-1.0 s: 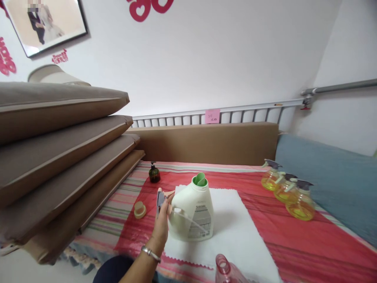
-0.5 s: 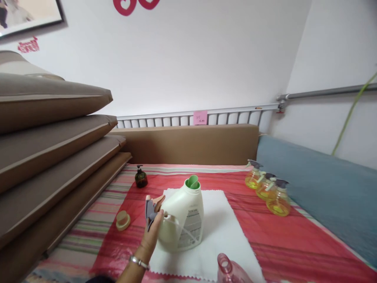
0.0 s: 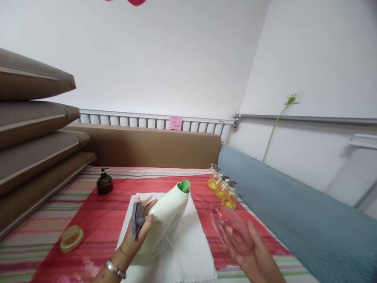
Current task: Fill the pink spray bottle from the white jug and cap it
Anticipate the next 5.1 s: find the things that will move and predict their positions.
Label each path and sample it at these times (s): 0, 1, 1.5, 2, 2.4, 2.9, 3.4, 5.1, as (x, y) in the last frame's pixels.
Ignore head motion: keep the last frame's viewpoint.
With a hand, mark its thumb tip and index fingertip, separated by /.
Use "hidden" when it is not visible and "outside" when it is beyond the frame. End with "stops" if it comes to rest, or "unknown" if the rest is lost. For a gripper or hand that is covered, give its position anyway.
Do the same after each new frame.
white detergent jug with green spout: (163, 224) (173, 220) (173, 221) (172, 221) (166, 221) (150, 228) (146, 229) (148, 223)
clear pink spray bottle: (232, 230) (228, 195) (229, 188) (223, 182) (202, 176) (174, 175) (171, 171) hidden
grey trigger spray head with tube: (138, 219) (153, 216) (153, 216) (152, 218) (144, 219) (122, 225) (116, 226) (41, 254)
left hand: (153, 214)/(144, 197) (164, 215)/(162, 196) (164, 216)/(162, 197) (163, 217)/(160, 196) (155, 217)/(153, 198) (133, 223)/(129, 202) (127, 224)/(127, 201) (65, 240)/(84, 221)
right hand: (240, 221)/(229, 217) (237, 184)/(232, 183) (231, 177)/(232, 173) (220, 176)/(224, 164) (197, 183)/(198, 160) (169, 181)/(169, 159) (166, 173)/(170, 152) unknown

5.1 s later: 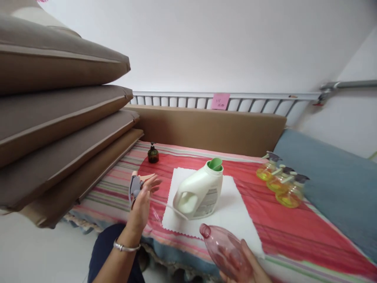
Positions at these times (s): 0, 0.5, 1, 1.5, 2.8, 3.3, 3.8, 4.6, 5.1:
clear pink spray bottle: hidden (213, 246) (197, 239) (192, 250) (202, 253) (198, 252) stops
grey trigger spray head with tube: (135, 189) (140, 193) (156, 198) (155, 198) (163, 203) (160, 200) (164, 203) (162, 200) (162, 200)
left hand: (148, 185)/(154, 176) (153, 191)/(161, 180) (165, 199)/(178, 194) (161, 198)/(177, 203) (178, 204)/(182, 216) (174, 199)/(180, 214) (175, 204)/(186, 216) (172, 202)/(179, 218) (172, 201)/(179, 216)

